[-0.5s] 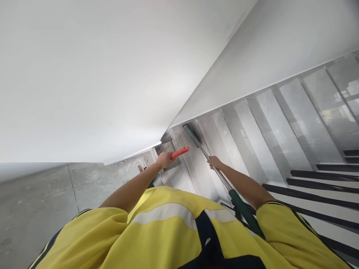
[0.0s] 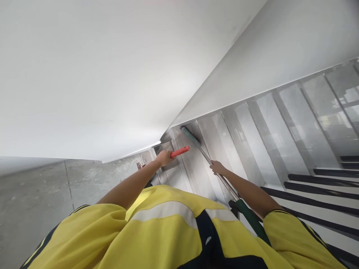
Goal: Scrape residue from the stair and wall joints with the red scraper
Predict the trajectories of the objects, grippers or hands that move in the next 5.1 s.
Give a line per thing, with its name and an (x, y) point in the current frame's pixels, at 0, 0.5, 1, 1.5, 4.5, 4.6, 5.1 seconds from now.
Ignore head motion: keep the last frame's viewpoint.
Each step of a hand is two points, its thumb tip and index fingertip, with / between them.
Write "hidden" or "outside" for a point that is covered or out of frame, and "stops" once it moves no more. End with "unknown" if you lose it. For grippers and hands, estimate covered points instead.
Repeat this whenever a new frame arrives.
green broom with metal pole: (209, 160) (209, 160) (211, 158) (216, 147) (201, 185) (204, 187) (203, 190)
long-handled metal dustpan: (165, 150) (165, 151) (166, 151) (166, 150) (173, 163) stops
right hand: (209, 167)/(209, 166) (211, 168)/(210, 166) (215, 163)/(213, 157) (218, 150)/(216, 145) (205, 195)/(203, 189) (207, 199)/(205, 191) (206, 203)/(203, 194)

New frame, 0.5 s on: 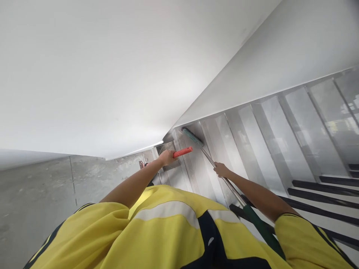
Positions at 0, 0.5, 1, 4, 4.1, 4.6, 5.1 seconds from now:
green broom with metal pole: (212, 161) (213, 159) (219, 148) (202, 186) (205, 188) (204, 191) (203, 187)
long-handled metal dustpan: (168, 151) (169, 150) (169, 149) (176, 162) stops
right hand: (213, 170)/(213, 168) (217, 165)/(215, 158) (221, 152)/(219, 147) (206, 196)/(205, 190) (208, 200)/(207, 193) (207, 205)/(205, 195) (203, 199)/(202, 195)

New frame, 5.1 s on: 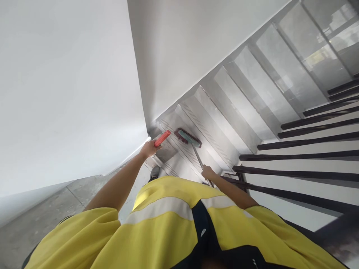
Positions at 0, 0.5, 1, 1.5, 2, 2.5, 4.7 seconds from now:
green broom with metal pole: (201, 164) (207, 167) (189, 157) (208, 169) (200, 155) (195, 143) (194, 132)
right hand: (204, 174)/(203, 171) (212, 177)/(209, 167) (193, 166)/(191, 157) (214, 178)/(210, 172) (202, 161)/(201, 153) (198, 150)/(197, 146) (191, 135)/(194, 135)

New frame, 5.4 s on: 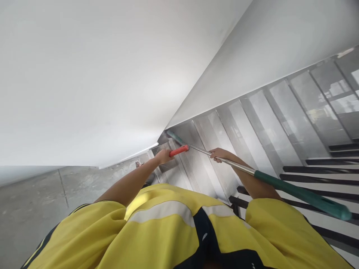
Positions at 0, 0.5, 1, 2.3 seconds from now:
green broom with metal pole: (210, 154) (215, 158) (222, 185) (217, 199)
red-handled scraper: (172, 153) (173, 153) (173, 153) (162, 147)
long-handled metal dustpan: (167, 160) (172, 160) (177, 159) (177, 158)
left hand: (174, 157)/(173, 154) (175, 157)/(173, 155) (177, 159)/(173, 157) (171, 152)/(166, 151)
right hand: (210, 158)/(209, 154) (211, 160)/(209, 158) (213, 187)/(212, 185) (215, 201)/(214, 195)

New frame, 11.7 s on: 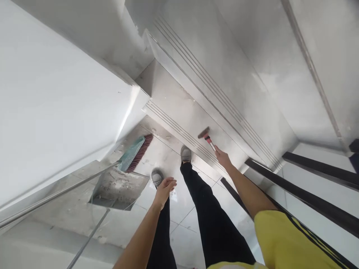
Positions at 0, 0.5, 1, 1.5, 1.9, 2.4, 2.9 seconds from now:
red-handled scraper: (218, 152) (203, 140) (207, 146) (216, 160) (218, 161) (209, 148) (211, 152)
left hand: (176, 181)/(174, 180) (189, 149)/(189, 149) (198, 151)/(198, 151) (196, 157)/(196, 156) (192, 155)/(192, 155) (191, 155)/(192, 154) (186, 152)/(186, 152)
right hand: (215, 151)/(214, 147) (203, 143)/(203, 143) (206, 148)/(207, 149) (216, 150)/(217, 148) (216, 148)/(216, 145) (206, 137)/(207, 131) (208, 138)/(210, 132)

